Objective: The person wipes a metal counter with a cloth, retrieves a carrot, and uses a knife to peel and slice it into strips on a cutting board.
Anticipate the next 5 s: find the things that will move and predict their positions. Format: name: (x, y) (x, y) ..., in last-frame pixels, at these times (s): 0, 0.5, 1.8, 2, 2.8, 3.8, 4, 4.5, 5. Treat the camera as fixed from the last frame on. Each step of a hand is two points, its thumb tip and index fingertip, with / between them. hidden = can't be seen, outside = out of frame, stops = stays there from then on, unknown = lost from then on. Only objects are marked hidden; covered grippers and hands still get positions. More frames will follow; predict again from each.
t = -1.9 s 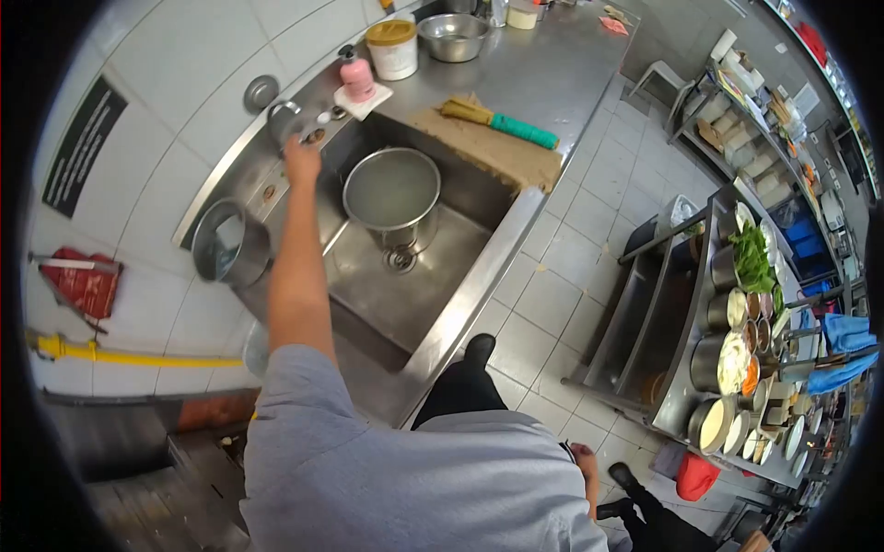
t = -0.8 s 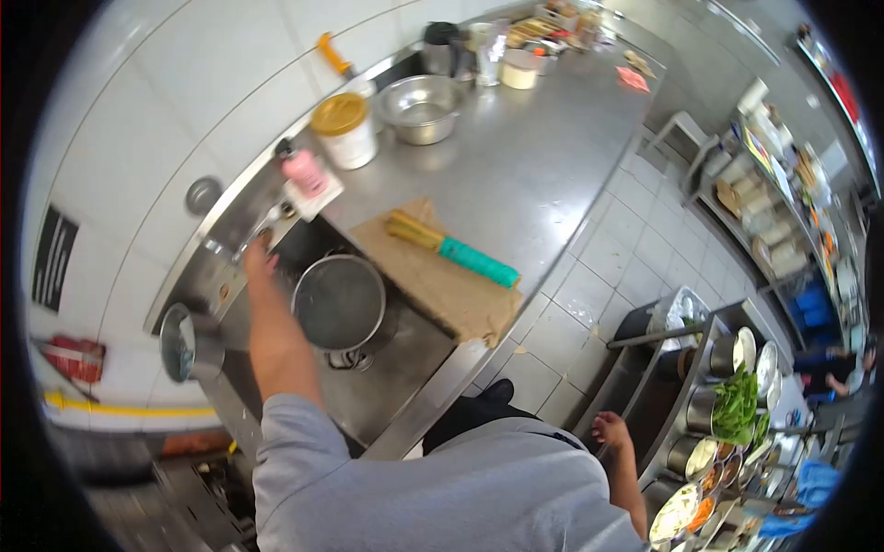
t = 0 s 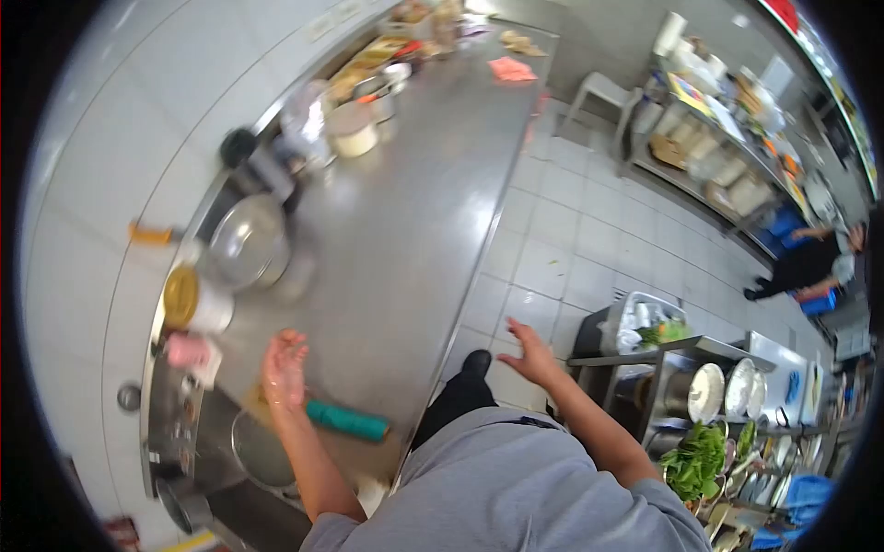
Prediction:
blue cleaning cloth: hidden (794, 387) (794, 387) (794, 387) (794, 387) (807, 340) (824, 320) (834, 368) (823, 384)
left hand: (270, 337)/(283, 337) (622, 233)/(622, 238) (630, 180)/(626, 183) (676, 205)/(671, 210) (738, 232)/(734, 233) (783, 284)/(780, 284) (793, 282)/(789, 281) (793, 289)/(790, 289) (818, 306)/(816, 306)
right hand: (500, 357)/(511, 320) (585, 250)/(600, 219) (688, 284)/(679, 290) (651, 287)/(647, 287) (801, 313)/(797, 320) (810, 335)/(812, 339) (826, 322)/(827, 324) (835, 364)/(837, 375) (827, 378)/(827, 386)

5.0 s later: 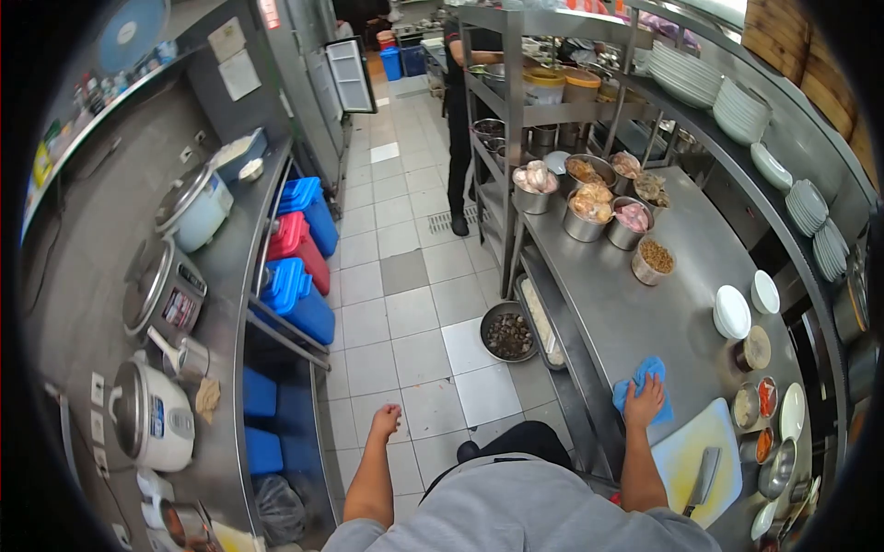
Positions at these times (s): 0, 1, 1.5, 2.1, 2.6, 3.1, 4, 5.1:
blue cleaning cloth: (644, 391) (575, 267) (631, 395) (399, 456) (547, 362) (597, 323) (681, 383) (603, 470)
left hand: (401, 411)/(402, 412) (456, 317)/(453, 320) (455, 305)/(456, 309) (456, 290)/(456, 292) (537, 358)/(544, 366) (596, 312)/(605, 325) (675, 387)/(689, 371) (589, 488)/(604, 484)
right hand: (633, 384)/(652, 374) (553, 275)/(565, 253) (606, 396)/(632, 383) (411, 442)/(409, 444) (537, 398)/(542, 397) (401, 540)/(393, 537) outside outside

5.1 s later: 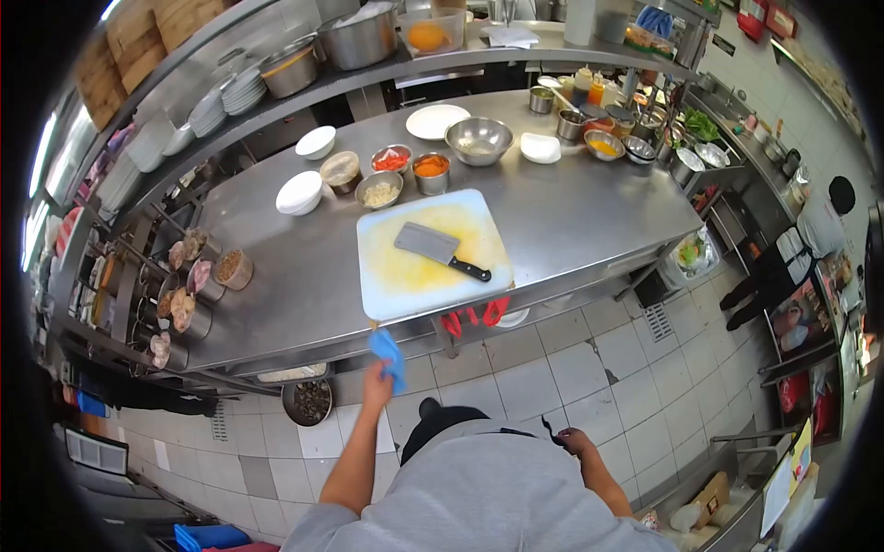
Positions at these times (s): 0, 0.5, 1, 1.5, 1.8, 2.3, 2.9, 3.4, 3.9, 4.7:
blue cleaning cloth: (388, 357) (491, 340) (528, 245) (555, 196) (554, 196) (558, 195) (603, 224) (587, 243) (550, 220) (689, 226)
left hand: (390, 379)/(390, 363) (494, 353)/(488, 334) (551, 251)/(547, 230) (572, 184)/(568, 171) (554, 166)/(547, 154) (579, 204)/(573, 187) (627, 241)/(624, 215) (602, 271)/(607, 240) (578, 223)/(567, 206) (694, 229)/(699, 224)
right hand: (554, 438)/(558, 435) (567, 434)/(569, 433) (589, 429)/(590, 427) (619, 400)/(616, 399) (617, 418)/(614, 418) (610, 409)/(608, 413) (648, 388)/(647, 389) (660, 395)/(658, 398) (657, 394)/(655, 396) (697, 332)/(694, 333)

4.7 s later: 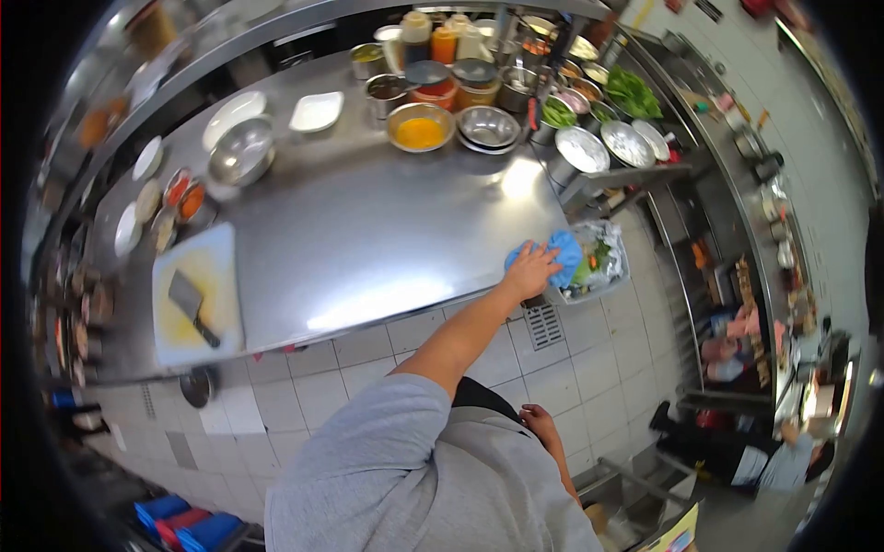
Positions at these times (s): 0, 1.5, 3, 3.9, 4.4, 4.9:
blue cleaning cloth: (550, 258) (356, 482) (456, 338) (464, 310) (320, 337) (428, 304)
left hand: (544, 276)/(556, 268) (349, 494)/(347, 486) (436, 334)/(439, 326) (456, 308)/(448, 301) (313, 333)/(314, 329) (440, 328)/(438, 316)
right hand: (521, 413)/(522, 408) (437, 351)/(450, 312) unknown

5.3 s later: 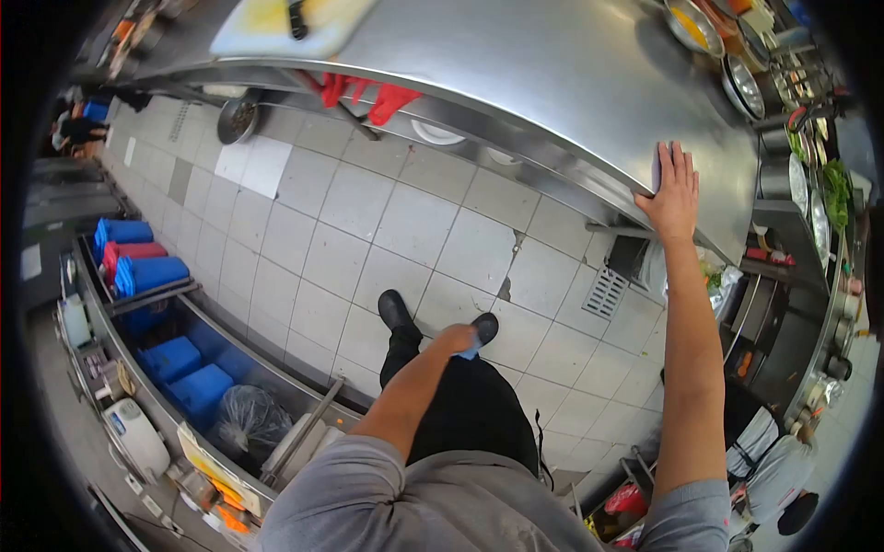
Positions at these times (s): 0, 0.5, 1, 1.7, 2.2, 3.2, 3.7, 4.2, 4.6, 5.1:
blue cleaning cloth: (470, 345) (321, 345) (439, 315) (520, 344) (447, 41) (428, 24) stops
left hand: (474, 345)/(473, 340) (299, 347)/(303, 344) (383, 397)/(401, 375) (329, 368)/(341, 362) (325, 311)/(332, 306) unknown
right hand: (643, 196)/(663, 144) (540, 261)/(592, 216) (396, 399)/(441, 360) (488, 373)/(506, 362) outside unknown

